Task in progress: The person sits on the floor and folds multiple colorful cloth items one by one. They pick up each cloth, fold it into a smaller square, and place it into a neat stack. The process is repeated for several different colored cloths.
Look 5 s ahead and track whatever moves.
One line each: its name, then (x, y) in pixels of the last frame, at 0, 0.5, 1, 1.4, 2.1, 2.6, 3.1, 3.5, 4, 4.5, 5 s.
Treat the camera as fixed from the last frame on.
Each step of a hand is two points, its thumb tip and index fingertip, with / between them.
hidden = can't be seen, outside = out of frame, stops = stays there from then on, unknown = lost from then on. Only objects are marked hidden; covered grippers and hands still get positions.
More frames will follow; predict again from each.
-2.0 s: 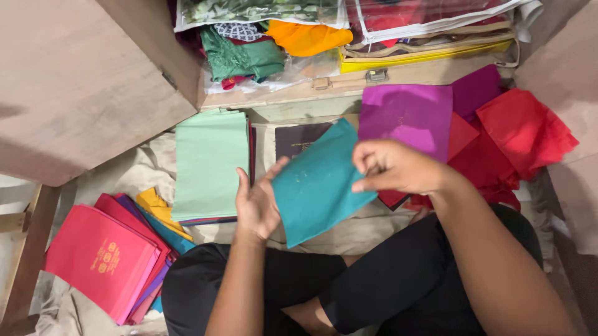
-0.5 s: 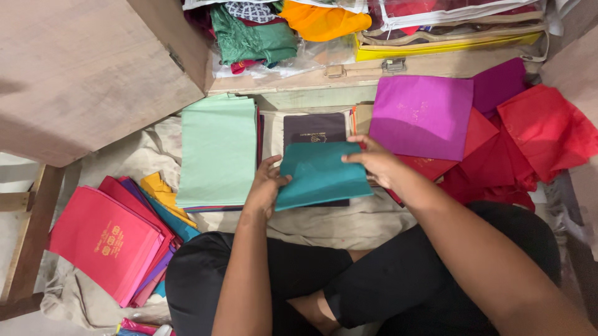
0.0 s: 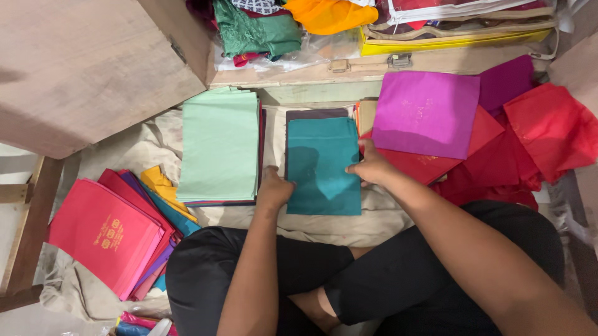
teal cloth bag: (323, 166) (321, 156) (318, 149) (318, 148) (317, 138) (307, 115) (307, 126) (307, 130) (311, 134) (315, 141) (309, 139)
left hand: (289, 183)/(269, 166) (288, 173)/(282, 170) (283, 181)/(277, 174) (283, 180)/(277, 175) (279, 169)/(277, 169) (251, 138)/(274, 148) (284, 123)/(291, 120) (280, 160)/(268, 151) (274, 174)/(272, 164) (279, 179)/(275, 179) (275, 179)/(272, 174)
right hand: (343, 168)/(356, 140) (340, 153)/(338, 136) (339, 156)/(340, 145) (342, 165)/(347, 163) (330, 188)/(325, 176) (333, 138)/(329, 131) (345, 115)/(344, 104) (326, 162)/(322, 161) (332, 178)/(324, 177) (331, 191)/(325, 186) (326, 185)/(314, 178)

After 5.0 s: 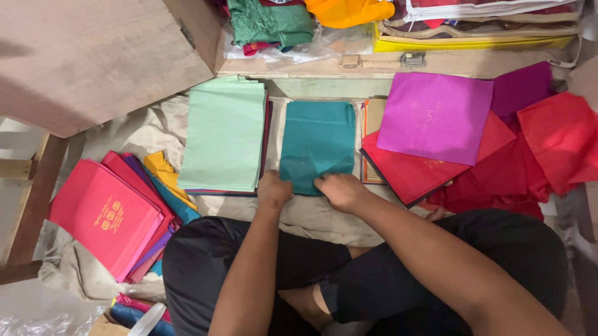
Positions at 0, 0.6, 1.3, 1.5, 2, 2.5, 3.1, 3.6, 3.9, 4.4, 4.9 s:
magenta cloth bag: (435, 118) (435, 118) (435, 118) (435, 118) (429, 116) (430, 117) (431, 117) (428, 117) (409, 121) (405, 122) (368, 154)
left hand: (283, 184)/(280, 178) (301, 183)/(301, 159) (323, 195)/(312, 162) stops
right hand: (331, 193)/(321, 185) (327, 206)/(320, 193) (320, 170)/(325, 141) (337, 137)/(338, 124) (421, 161)/(415, 127) (418, 162)/(414, 126) (397, 153)/(416, 119) (440, 126)/(475, 123) (443, 129)/(473, 129) (427, 130)/(441, 128) (409, 140)/(400, 135)

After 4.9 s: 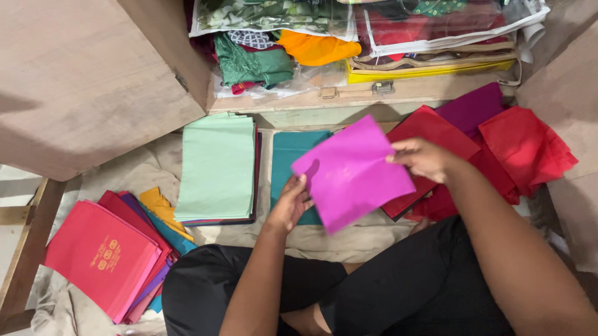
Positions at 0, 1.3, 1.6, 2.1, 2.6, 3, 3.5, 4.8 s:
magenta cloth bag: (352, 174) (204, 173) stops
red cloth bag with gold print: (425, 135) (401, 159) (372, 157) (361, 179) (356, 163) (337, 153) (302, 168) (304, 170)
left hand: (303, 177)/(304, 171) (281, 198)/(287, 191) (324, 200)/(302, 172) (317, 206)/(323, 194) (306, 201)/(302, 197) (280, 169)/(287, 165) (286, 164)/(268, 136) (278, 203)/(269, 195)
right hand: (388, 158)/(380, 155) (431, 126)/(440, 122) (378, 142)/(376, 136) (399, 130)/(396, 127) (395, 129)/(399, 123) (392, 133)/(389, 124) (336, 229)/(330, 209) (332, 202)/(336, 203)

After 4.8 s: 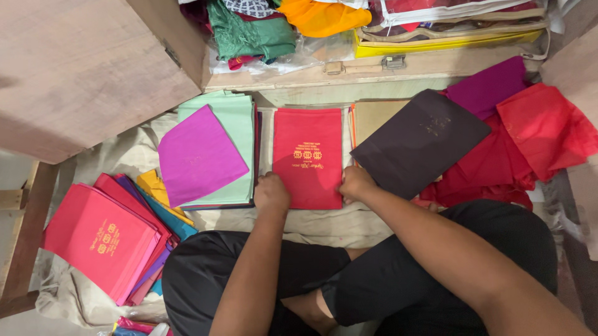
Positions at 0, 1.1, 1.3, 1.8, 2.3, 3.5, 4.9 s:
red cloth bag with gold print: (307, 157) (325, 213) stops
dark brown cloth bag with gold print: (420, 144) (401, 149) (390, 148) (359, 158) (357, 146) (325, 147) (322, 163)
left hand: (279, 189)/(270, 180) (312, 201)/(313, 192) (335, 200)/(318, 170) (305, 190)/(308, 190) (310, 184)/(298, 164) (292, 175)/(286, 171) (286, 197)/(277, 183)
right hand: (336, 188)/(340, 189) (428, 126)/(437, 113) (402, 135)/(397, 119) (391, 128)/(388, 118) (381, 129)/(384, 117) (368, 134)/(367, 122) (337, 197)/(344, 197)

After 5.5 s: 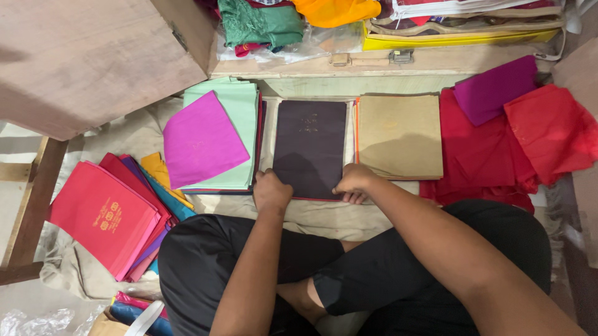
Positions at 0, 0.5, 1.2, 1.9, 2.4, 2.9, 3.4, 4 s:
magenta cloth bag: (203, 142) (203, 142) (202, 138) (320, 153) (369, 108) (399, 129) (402, 136) (402, 136)
left hand: (282, 187)/(271, 178) (284, 190)/(271, 176) (246, 160)/(227, 141) (290, 189)/(308, 171) (327, 147)/(342, 123) (364, 155)/(360, 143) (365, 163)/(358, 162) (361, 164)/(356, 165)
right hand: (330, 191)/(341, 194) (333, 186)/(345, 192) (326, 176)/(334, 173) (344, 112)/(336, 120) (417, 120)/(417, 115) (434, 143)/(433, 140) (438, 152)/(441, 153) (440, 154)/(444, 156)

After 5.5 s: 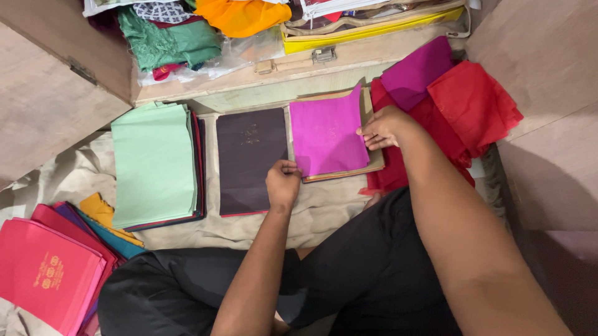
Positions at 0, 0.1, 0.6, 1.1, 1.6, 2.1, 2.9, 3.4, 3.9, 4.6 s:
magenta cloth bag: (329, 135) (329, 135) (333, 124) (334, 141) (339, 125) (336, 128) (342, 113) stops
left hand: (299, 169)/(295, 166) (300, 171)/(294, 167) (284, 117)/(280, 112) (308, 156)/(301, 139) (303, 152)/(298, 144) (302, 162)/(300, 155) (92, 234)/(85, 229) (99, 248)/(51, 243) (87, 258)/(65, 240) (73, 256)/(60, 253)
right hand: (354, 132)/(362, 132) (354, 132)/(361, 133) (365, 143)/(366, 145) (375, 140)/(390, 139) (377, 140)/(379, 143) (378, 142)/(381, 148) (301, 163)/(295, 143) (171, 207)/(145, 181) (55, 265)/(46, 247) (77, 270)/(70, 267)

